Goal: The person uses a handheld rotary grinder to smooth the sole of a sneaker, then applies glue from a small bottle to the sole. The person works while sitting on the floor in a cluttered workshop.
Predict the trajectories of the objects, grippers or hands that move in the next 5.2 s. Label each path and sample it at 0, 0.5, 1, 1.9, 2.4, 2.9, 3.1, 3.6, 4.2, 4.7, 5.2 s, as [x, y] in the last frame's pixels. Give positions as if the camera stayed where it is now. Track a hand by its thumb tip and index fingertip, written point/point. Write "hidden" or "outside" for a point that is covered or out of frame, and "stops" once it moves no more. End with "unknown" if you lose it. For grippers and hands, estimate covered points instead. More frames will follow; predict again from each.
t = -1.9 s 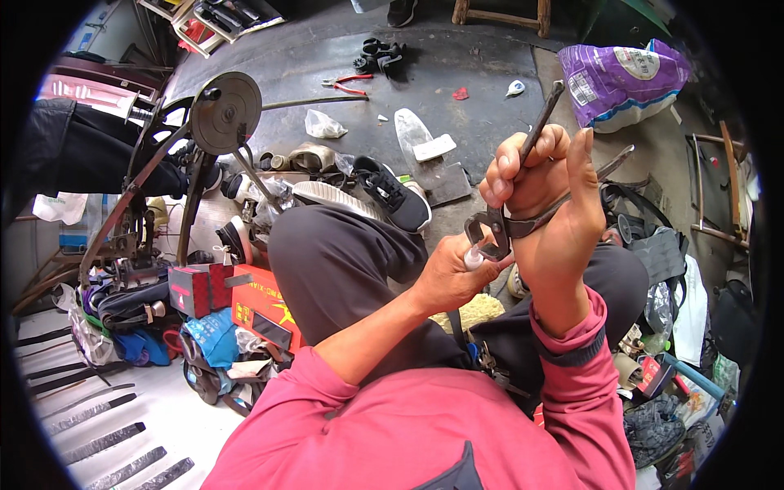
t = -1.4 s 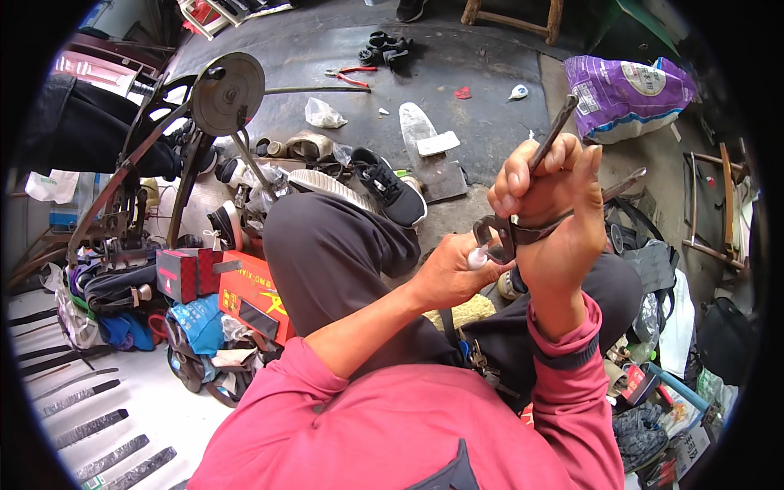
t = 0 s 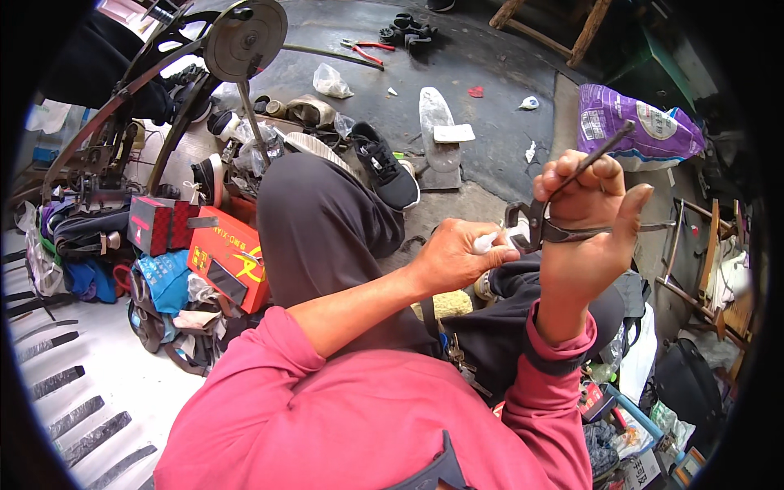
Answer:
dark metal pincers: [548, 228] [534, 233] [544, 238] [533, 230] [536, 238] [545, 230] [553, 227] [543, 227] [539, 240] [590, 230] [563, 226]
small white glue bottle: [488, 243] [485, 246] [485, 247] [478, 238] [482, 244] [481, 233] [486, 232] [484, 238] [491, 247] [487, 240] [472, 227]
left hand: [515, 253]/[501, 256] [508, 253]/[509, 242] [499, 244]/[494, 236] [507, 248]/[499, 243] [507, 254]/[498, 246] [506, 242]/[483, 234] [506, 244]/[488, 239] [509, 254]/[491, 249] [501, 255]/[493, 246] [503, 247]/[493, 235] [499, 238]/[484, 237]
right hand: [654, 195]/[599, 169] [634, 181]/[585, 182] [648, 174]/[603, 188] [651, 212]/[592, 169] [653, 213]/[598, 199] [650, 215]/[595, 173] [656, 218]/[604, 167] [651, 215]/[595, 164] [637, 188]/[587, 192] [689, 204]/[656, 203] [667, 204]/[626, 160]

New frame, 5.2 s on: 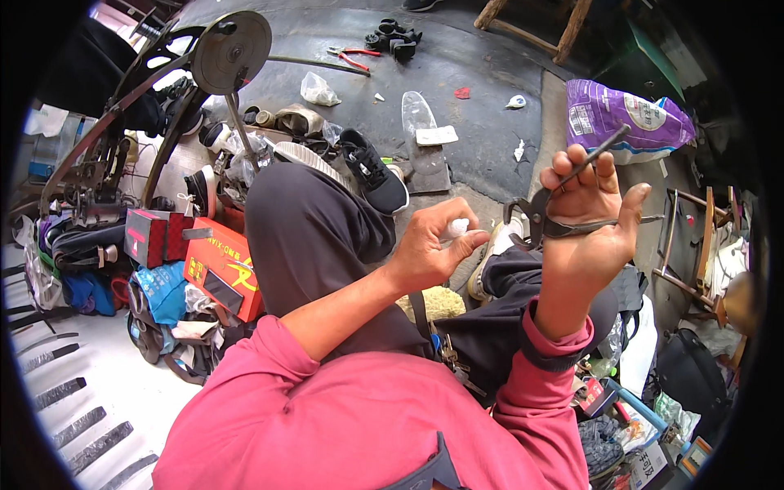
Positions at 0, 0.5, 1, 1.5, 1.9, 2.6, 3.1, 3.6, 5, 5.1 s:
dark metal pincers: [549, 222] [532, 215] [510, 230] [553, 240] [503, 242] [485, 201] stops
small white glue bottle: [457, 228] [438, 221] [445, 233] [437, 232] [443, 252] [441, 238] [438, 260] [437, 268] [443, 267] [444, 266]
left hand: [485, 238]/[470, 237] [476, 228]/[471, 223] [478, 233]/[472, 225] [475, 235]/[459, 240] [468, 255]/[475, 249] [480, 244]/[480, 215] [472, 277]/[484, 236] [467, 290]/[481, 248] [436, 252]/[455, 246] [436, 253]/[451, 246]
right hand: [654, 193]/[608, 150] [632, 184]/[575, 127] [602, 197]/[546, 142] [608, 205]/[590, 188] [512, 231]/[501, 232] [466, 229]/[465, 224] [434, 268]/[438, 238] [433, 272]/[437, 246] [452, 276]/[430, 244] [444, 276]/[430, 241]

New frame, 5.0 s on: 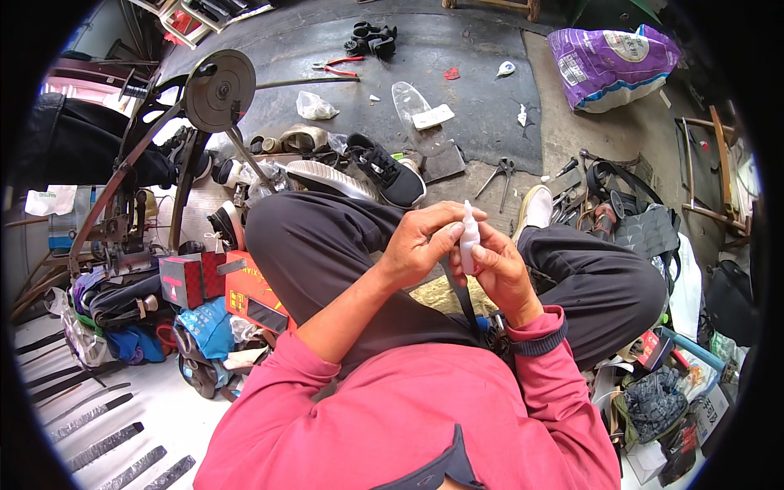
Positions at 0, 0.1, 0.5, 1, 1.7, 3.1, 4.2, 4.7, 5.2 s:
small white glue bottle: [469, 241] [471, 240] [476, 237] [472, 238] [512, 220] [536, 213] [584, 209] [560, 252] [538, 244]
black sneaker with white ridged sole: [386, 171] [386, 171] [386, 171] [386, 171] [386, 171] [385, 168] [353, 131] [416, 211] [444, 213]
small white ridged rubber sole patch: [432, 118] [432, 118] [432, 118] [432, 118] [432, 118] [492, 205] [519, 204] [495, 255] [475, 248]
left hand: [459, 228]/[477, 218] [459, 229]/[473, 220] [459, 228]/[463, 224] [461, 227]/[462, 222] [468, 248]/[473, 226] [422, 196]/[401, 174] [258, 195]/[274, 156] [352, 223]/[341, 196] [392, 261]/[384, 207]
right hand: [480, 247]/[453, 223] [473, 250]/[453, 220] [462, 256]/[453, 249] [458, 258]/[447, 245] [487, 220]/[489, 228] [506, 199]/[503, 202] [537, 196]/[535, 176] [524, 242]/[518, 227] [500, 235]/[500, 222]

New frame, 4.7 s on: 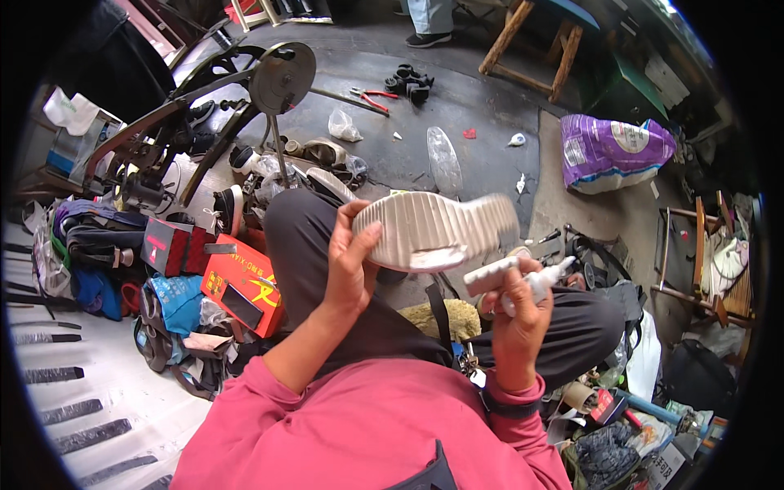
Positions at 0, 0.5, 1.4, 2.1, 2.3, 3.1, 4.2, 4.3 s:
small white glue bottle: [543, 281] [524, 276] [515, 278] [496, 295] [496, 303] [497, 277] [487, 179] [486, 182]
black sneaker with white ridged sole: [431, 230] [453, 237] [466, 215] [448, 234] [453, 233] [437, 219] [395, 168] [394, 169]
small white ridged rubber sole patch: [491, 274] [472, 270] [485, 256] [464, 280] [465, 288] [459, 275] [449, 175] [449, 175]
left hand: [380, 224]/[373, 201] [405, 264]/[403, 221] [425, 284]/[430, 239] [440, 274]/[424, 219] [459, 286]/[430, 218] [439, 251]/[413, 203] [392, 178]/[368, 157] [393, 178]/[367, 157]
right hand: [516, 268]/[512, 257] [495, 264]/[495, 255] [485, 266]/[490, 272] [458, 288]/[483, 293] [459, 297]/[482, 291] [465, 267]/[472, 262] [463, 181]/[469, 172] [465, 188]/[470, 175]

